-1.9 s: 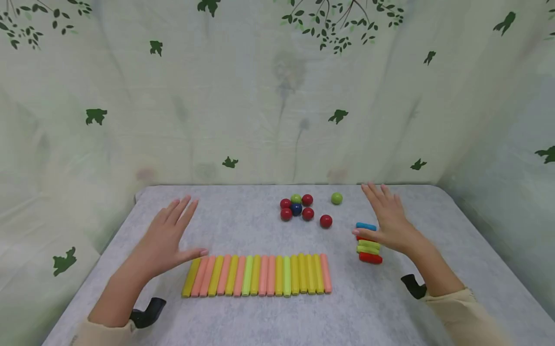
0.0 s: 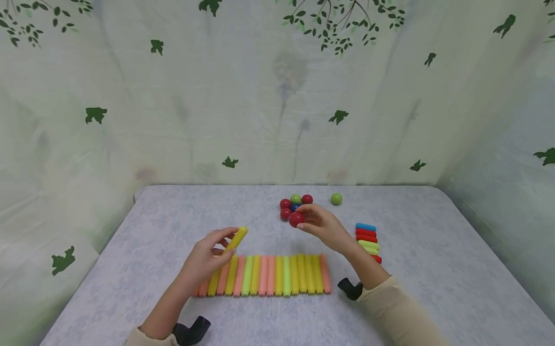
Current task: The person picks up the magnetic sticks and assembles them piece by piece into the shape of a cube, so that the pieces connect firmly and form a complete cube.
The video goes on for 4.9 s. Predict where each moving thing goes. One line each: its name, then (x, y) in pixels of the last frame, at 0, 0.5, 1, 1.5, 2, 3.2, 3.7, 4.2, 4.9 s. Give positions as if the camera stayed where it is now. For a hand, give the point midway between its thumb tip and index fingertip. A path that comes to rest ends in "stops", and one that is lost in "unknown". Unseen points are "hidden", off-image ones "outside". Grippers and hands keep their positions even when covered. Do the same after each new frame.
long yellow magnetic stick: (235, 241) (258, 248) (251, 241) (252, 237) (257, 243) (254, 256) (251, 254) stops
red magnetic ball: (297, 219) (275, 228) (253, 215) (251, 211) (257, 215) (251, 223) (245, 221) stops
long pink magnetic stick: (325, 273) (325, 273) (325, 273) (327, 267) (293, 223) (280, 219) (275, 215) (273, 216) (269, 212)
red magnetic ball: (308, 214) (308, 214) (308, 214) (308, 214) hidden hidden (308, 214) (305, 208) (297, 205)
left hand: (229, 241) (253, 246) (243, 227) (242, 222) (247, 226) (256, 219) (250, 216) stops
right hand: (289, 219) (270, 226) (307, 245) (313, 264) (285, 224) (287, 209) (297, 214) (297, 206) (306, 232)

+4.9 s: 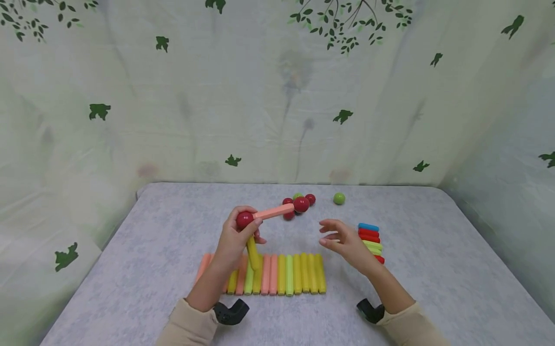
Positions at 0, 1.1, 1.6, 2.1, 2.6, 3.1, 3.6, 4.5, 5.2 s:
long yellow magnetic stick: (252, 252) (253, 250) (266, 238) (266, 245) (263, 238) (263, 238) (264, 232) (267, 236) (268, 238)
red magnetic ball: (245, 220) (243, 220) (247, 222) (245, 226) (242, 230) (240, 234) (241, 236) (244, 240) (246, 243)
long pink magnetic stick: (273, 211) (271, 209) (265, 206) (253, 214) (247, 213) (243, 219) (239, 215) (241, 218) (243, 225)
red magnetic ball: (301, 205) (298, 199) (283, 190) (261, 195) (252, 194) (249, 196) (236, 190) (238, 195) (241, 204)
long yellow magnetic stick: (320, 273) (312, 220) (304, 201) (284, 201) (274, 201) (272, 200) (260, 188) (259, 192) (261, 204)
red magnetic ball: (289, 214) (289, 214) (289, 214) (289, 214) (289, 214) (289, 214) (289, 213) (281, 190) (280, 201)
red magnetic ball: (287, 201) (287, 201) (287, 201) (287, 201) (287, 201) (287, 201) (287, 201) (287, 201) (295, 210)
left hand: (251, 214) (248, 214) (250, 216) (244, 223) (238, 224) (252, 199) (240, 189) (241, 194) (242, 203)
right hand: (310, 231) (299, 215) (290, 201) (273, 202) (263, 202) (261, 199) (277, 214) (280, 198) (284, 210)

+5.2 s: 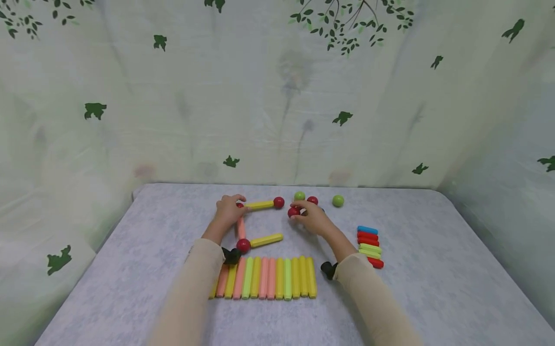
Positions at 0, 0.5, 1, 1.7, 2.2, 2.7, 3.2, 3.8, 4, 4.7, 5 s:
long pink magnetic stick: (241, 227) (240, 217) (240, 218) (241, 223) (242, 221) (243, 221) (244, 221) (246, 222) (251, 222) stops
red magnetic ball: (239, 206) (238, 208) (238, 206) (239, 205) (241, 204) (244, 204) (244, 205) (248, 204) (253, 204) stops
long yellow magnetic stick: (259, 206) (259, 206) (259, 203) (259, 203) (261, 203) (264, 204) (265, 204) (268, 205) (273, 205) stops
red magnetic ball: (278, 203) (279, 203) (278, 201) (279, 200) (281, 201) (284, 203) (285, 204) (289, 204) (294, 205) stops
red magnetic ball: (294, 212) (294, 225) (290, 231) (290, 234) (290, 237) (291, 239) (290, 239) (291, 244) (297, 242) stops
long yellow magnetic stick: (311, 277) (311, 277) (311, 277) (311, 277) (316, 270) (299, 214) (290, 218) (289, 222) (294, 222) stops
left hand: (240, 205) (250, 238) (251, 240) (241, 221) (236, 219) (238, 220) (238, 220) (241, 221) (245, 220) (209, 239) (196, 263)
right hand: (283, 211) (282, 224) (280, 230) (298, 259) (298, 256) (291, 204) (282, 206) (281, 208) (285, 208) (325, 227) (349, 249)

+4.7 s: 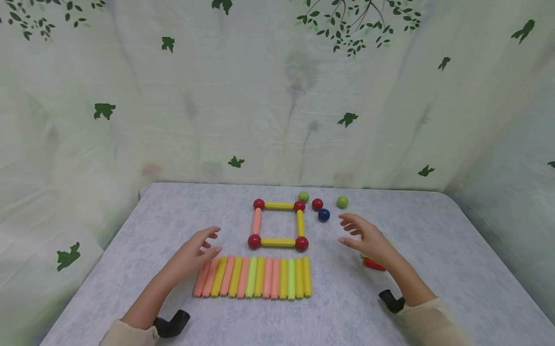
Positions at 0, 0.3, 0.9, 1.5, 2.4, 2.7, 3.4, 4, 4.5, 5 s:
long pink magnetic stick: (201, 278) (202, 276) (194, 264) (193, 254) (234, 224) (259, 210) (275, 209) (267, 212) (274, 215) (276, 213)
short red magnetic stick: (374, 264) (372, 263) (370, 259) (316, 229) (294, 229) stops
left hand: (214, 238) (201, 261) (189, 251) (186, 244) (222, 214) (247, 201) (261, 199) (260, 207) (265, 207) (265, 204)
right hand: (330, 227) (353, 250) (358, 261) (305, 225) (283, 228) stops

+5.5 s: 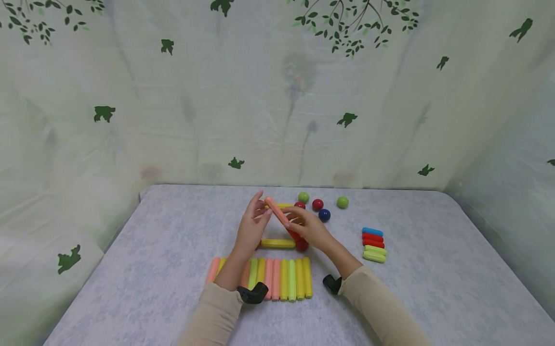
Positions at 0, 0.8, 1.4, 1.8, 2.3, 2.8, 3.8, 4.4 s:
long pink magnetic stick: (212, 271) (212, 271) (212, 271) (212, 271) (212, 271) (207, 280) (253, 225) (258, 225)
blue magnetic ball: (324, 215) (324, 215) (324, 215) (324, 215) (325, 214) (325, 219) (323, 217) (284, 203)
left hand: (259, 202) (253, 221) (254, 224) (258, 226) (242, 227) (209, 266) (247, 217) (252, 217)
right hand: (275, 218) (272, 222) (282, 218) (293, 220) (307, 212) (314, 217) (312, 215) (277, 202)

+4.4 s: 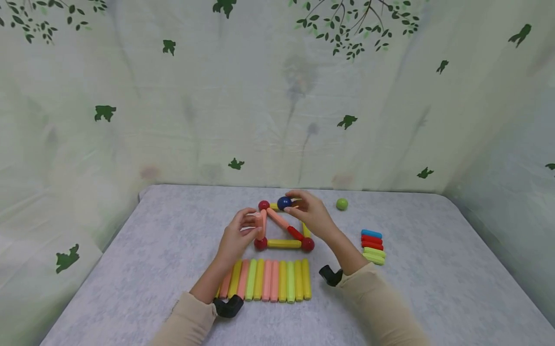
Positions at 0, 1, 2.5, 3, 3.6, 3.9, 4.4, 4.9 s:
blue magnetic ball: (284, 204) (259, 208) stops
long yellow magnetic stick: (306, 279) (306, 279) (288, 217) (286, 212) stops
green magnetic ball: (342, 204) (342, 204) (342, 204) (342, 204) (342, 204) (342, 204) (337, 202) (312, 209)
left hand: (252, 218) (253, 207) (253, 210) (256, 210) (263, 212) stops
right hand: (277, 203) (276, 217) (276, 218) (279, 213) (305, 196) (326, 192) (328, 198) (305, 207)

